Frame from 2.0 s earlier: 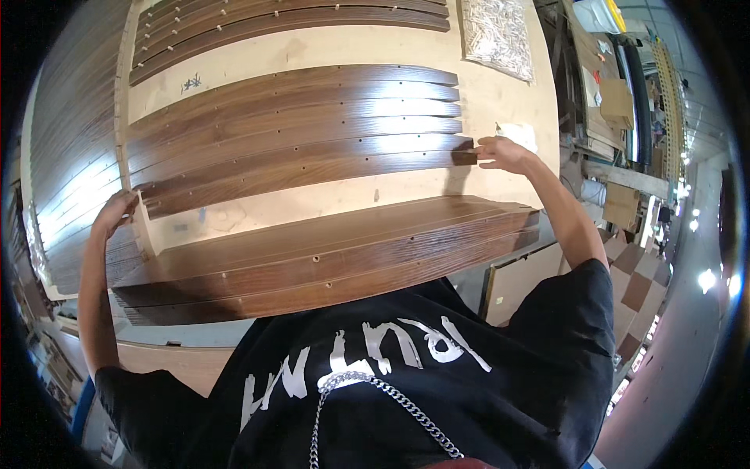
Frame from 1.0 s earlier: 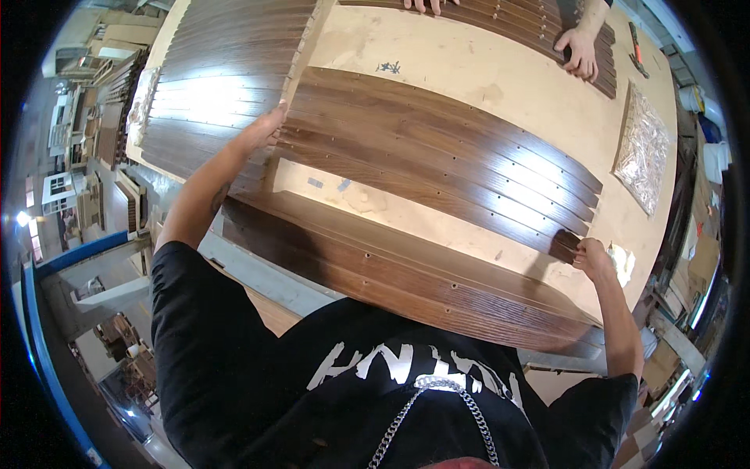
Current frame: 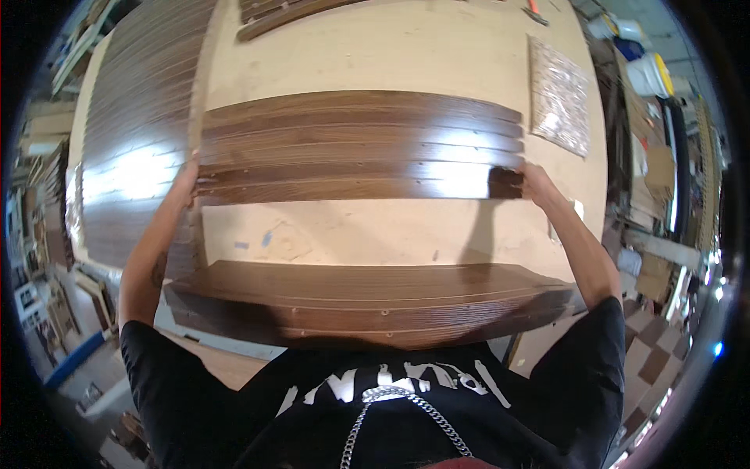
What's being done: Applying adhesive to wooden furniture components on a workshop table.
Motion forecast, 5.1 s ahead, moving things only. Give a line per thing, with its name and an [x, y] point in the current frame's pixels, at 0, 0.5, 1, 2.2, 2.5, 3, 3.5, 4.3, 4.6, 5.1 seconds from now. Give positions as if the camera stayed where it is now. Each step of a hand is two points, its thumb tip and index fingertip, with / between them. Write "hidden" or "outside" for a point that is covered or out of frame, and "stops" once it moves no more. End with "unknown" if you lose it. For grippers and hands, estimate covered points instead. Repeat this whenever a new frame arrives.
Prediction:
group of brown wooden slats: [363, 143] [370, 121] [351, 108] [351, 108] [351, 108] [351, 108] [351, 108] [381, 78] [378, 77] [357, 80]
pair of brown wooden slats: [375, 281] [375, 281] [375, 281] [348, 191] [352, 185] [345, 180] [347, 159] [370, 136] [369, 138] [352, 142]
left hand: [198, 149]/[210, 163] [208, 131]/[216, 143] [254, 258]/[242, 202] [314, 224]/[317, 179] [309, 216]/[313, 176] [306, 211]/[317, 172] [296, 182]/[309, 143] [218, 129]/[210, 123] stops
right hand: [516, 167]/[512, 171] [519, 145]/[517, 151] [513, 274]/[511, 220] [466, 213]/[455, 173] [455, 209]/[444, 169] [443, 207]/[435, 172] [432, 189]/[429, 153] [515, 153]/[513, 154] [520, 151]/[520, 153] [518, 151]/[530, 150]

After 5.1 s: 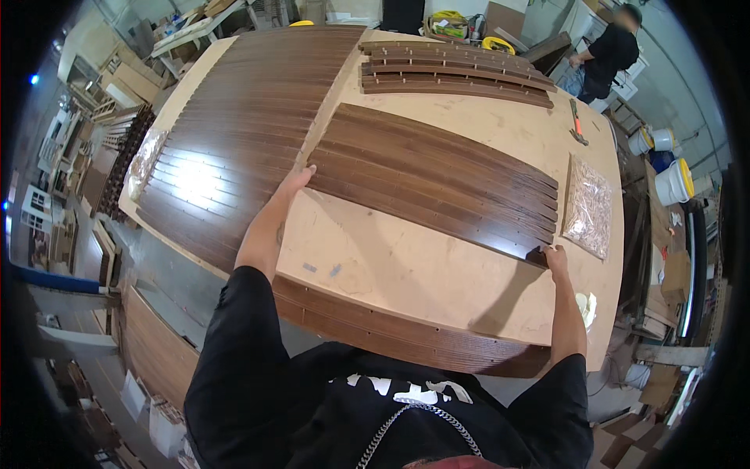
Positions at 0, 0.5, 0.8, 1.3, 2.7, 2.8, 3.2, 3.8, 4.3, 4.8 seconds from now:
group of brown wooden slats: [439, 164] [420, 167] stops
pair of brown wooden slats: [404, 319] [404, 319] [407, 329] [423, 248] [418, 234] [418, 233] [404, 231] [417, 232] stops
pair of brown wooden slats: hidden hidden hidden hidden [392, 317] [392, 317] [392, 317] [401, 322] [405, 267] [408, 256]
left hand: [313, 166]/[308, 160] [349, 332]/[363, 284] [349, 338]/[367, 298] [369, 252]/[385, 218] [298, 180]/[300, 178] [298, 179]/[300, 180] [303, 181]/[296, 175] [338, 322]/[358, 278] [352, 272]/[365, 238] [353, 263]/[368, 233]
right hand: [545, 244]/[554, 245] [496, 371]/[501, 323] [491, 369]/[496, 322] [482, 284]/[485, 248] [547, 259]/[545, 264] [547, 260]/[546, 266] [536, 260]/[542, 265] [486, 359]/[493, 318] [464, 304]/[472, 272] [460, 297]/[465, 263]

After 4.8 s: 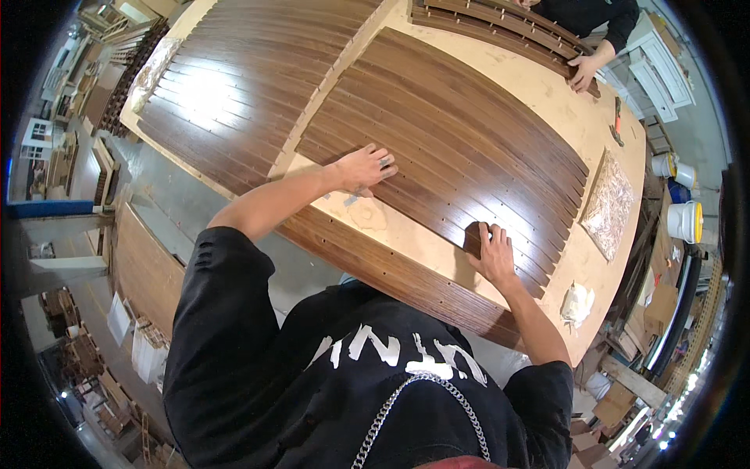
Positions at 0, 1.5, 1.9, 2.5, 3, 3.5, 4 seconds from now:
pair of brown wooden slats: [428, 200] [423, 211] [423, 211] [423, 211] [435, 215] stops
left hand: [370, 196]/[393, 167] [327, 214]/[320, 166] [241, 218]/[262, 214] [212, 188]/[211, 183] [298, 163]/[301, 137] [304, 124]/[300, 130] [308, 125]/[302, 131]
right hand: [472, 257]/[486, 224] [503, 326]/[531, 296] [547, 353]/[538, 347] [556, 357]/[551, 352] [529, 280]/[526, 281] [536, 276]/[530, 275] [538, 275]/[532, 274]

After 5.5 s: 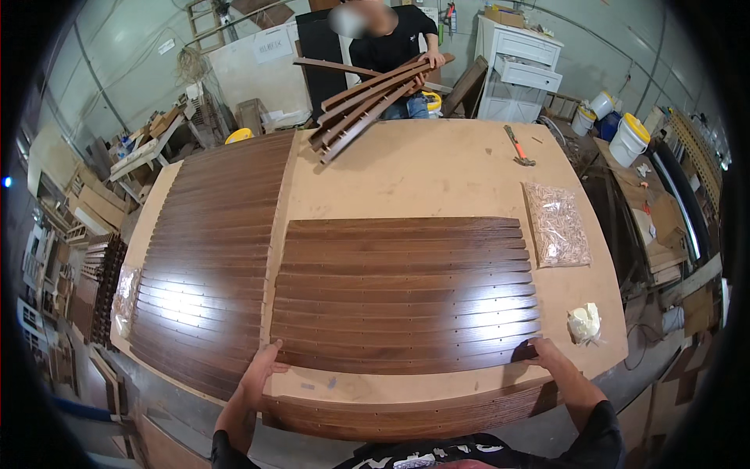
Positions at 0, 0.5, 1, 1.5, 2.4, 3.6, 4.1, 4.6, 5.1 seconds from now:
group of brown wooden slats: [404, 245] [404, 245] [400, 228] [394, 207] [399, 196] stops
pair of brown wooden slats: [404, 292] [404, 292] [397, 272] [393, 244] [401, 230] stops
pair of brown wooden slats: [404, 325] [404, 325] [394, 303] [392, 271] [401, 254] stops
pair of brown wooden slats: [404, 358] [404, 358] [393, 335] [390, 300] [401, 279] stops
pair of brown wooden slats: [404, 412] [404, 412] [404, 412] [404, 412] [404, 412] [402, 302] [402, 302] [399, 303] [404, 298]
left hand: [280, 340]/[275, 343] [280, 336]/[273, 340] [284, 308]/[284, 314] [273, 282]/[275, 285] [336, 358]/[327, 330] [347, 321]/[331, 287] [286, 296]/[283, 287] [282, 295]/[277, 286] [382, 430]/[384, 394]
right hand: [528, 340]/[525, 342] [532, 335]/[528, 338] [536, 312]/[533, 314] [536, 276]/[533, 282] [505, 351]/[502, 322] [481, 312]/[482, 280] [535, 288]/[544, 284] [535, 287]/[540, 285] [490, 422]/[482, 382]

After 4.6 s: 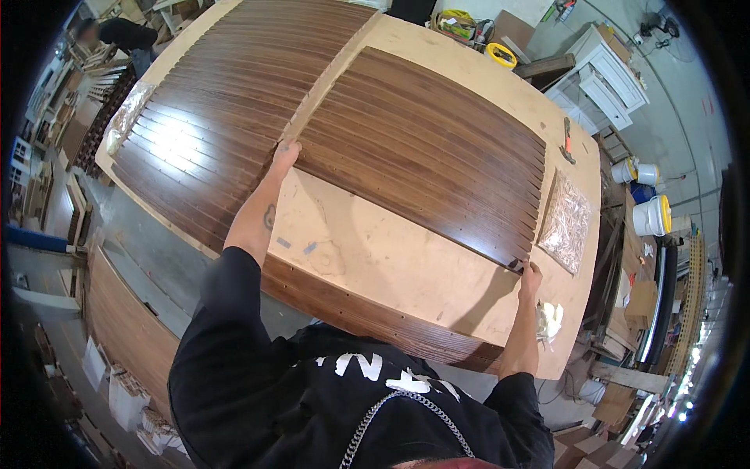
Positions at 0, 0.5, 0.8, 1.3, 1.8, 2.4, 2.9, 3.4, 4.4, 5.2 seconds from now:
pair of brown wooden slats: [375, 311] [375, 311] [380, 313] [397, 229] [392, 229] [392, 229] [392, 229] [392, 229] [392, 229] hidden
pair of brown wooden slats: hidden hidden hidden [365, 309] [365, 309] [376, 266] [375, 253] [401, 266] [379, 255] [379, 255]
pair of brown wooden slats: hidden hidden hidden hidden hidden [362, 310] [362, 310] [362, 310] [358, 309] [370, 285]
left hand: [299, 144]/[296, 134] [343, 317]/[362, 278] [340, 315]/[363, 283] [358, 235]/[377, 207] [323, 295]/[339, 249] [321, 263]/[344, 228] [329, 243]/[332, 203] [267, 185]/[264, 174] [246, 235]/[245, 236] [254, 205]/[261, 211]
right hand: [526, 260]/[529, 262] [442, 357]/[452, 314] [445, 351]/[451, 309] [443, 270]/[452, 240] [442, 341]/[455, 300] [452, 322]/[460, 283] [450, 301]/[466, 271] [511, 312]/[511, 304] [516, 345]/[511, 349] [520, 321]/[510, 328]

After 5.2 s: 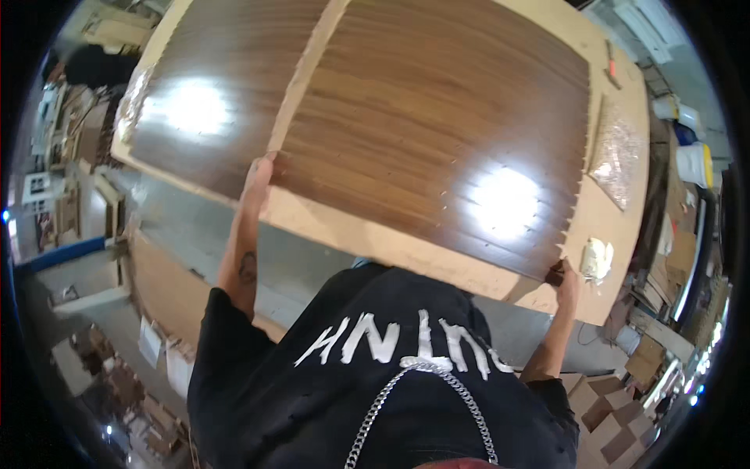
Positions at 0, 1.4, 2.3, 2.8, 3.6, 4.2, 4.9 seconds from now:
group of brown wooden slats: [469, 33] [469, 33] [469, 33] [469, 33] [469, 33] outside outside
pair of brown wooden slats: hidden hidden hidden hidden hidden [468, 35] outside
pair of brown wooden slats: hidden hidden hidden hidden hidden [458, 57] [467, 11]
pair of brown wooden slats: hidden hidden hidden hidden hidden [460, 75] [468, 24]
pair of brown wooden slats: hidden hidden hidden hidden hidden [451, 101] [463, 43]
pair of brown wooden slats: hidden hidden hidden hidden hidden [438, 131] [454, 67]
pair of brown wooden slats: [422, 182] [422, 182] [422, 182] [422, 182] [422, 182] [443, 153] [457, 85]
pair of brown wooden slats: [410, 219] [408, 217] [408, 217] [408, 217] [408, 217] [426, 190] [447, 114]
pair of brown wooden slats: hidden [401, 253] [401, 252] [400, 254] [398, 247] [415, 226] [440, 140]
left hand: [273, 154]/[284, 158] [243, 187]/[251, 188] [271, 187]/[269, 187] [276, 212]/[265, 200] [263, 204]/[265, 197] [262, 191]/[271, 184] [289, 96]/[297, 96]
right hand: [568, 257]/[558, 264] [572, 285]/[562, 285] [549, 284]/[542, 283] [539, 300]/[547, 297] [535, 297]/[532, 293] [550, 276]/[541, 271] [570, 195]/[562, 190]

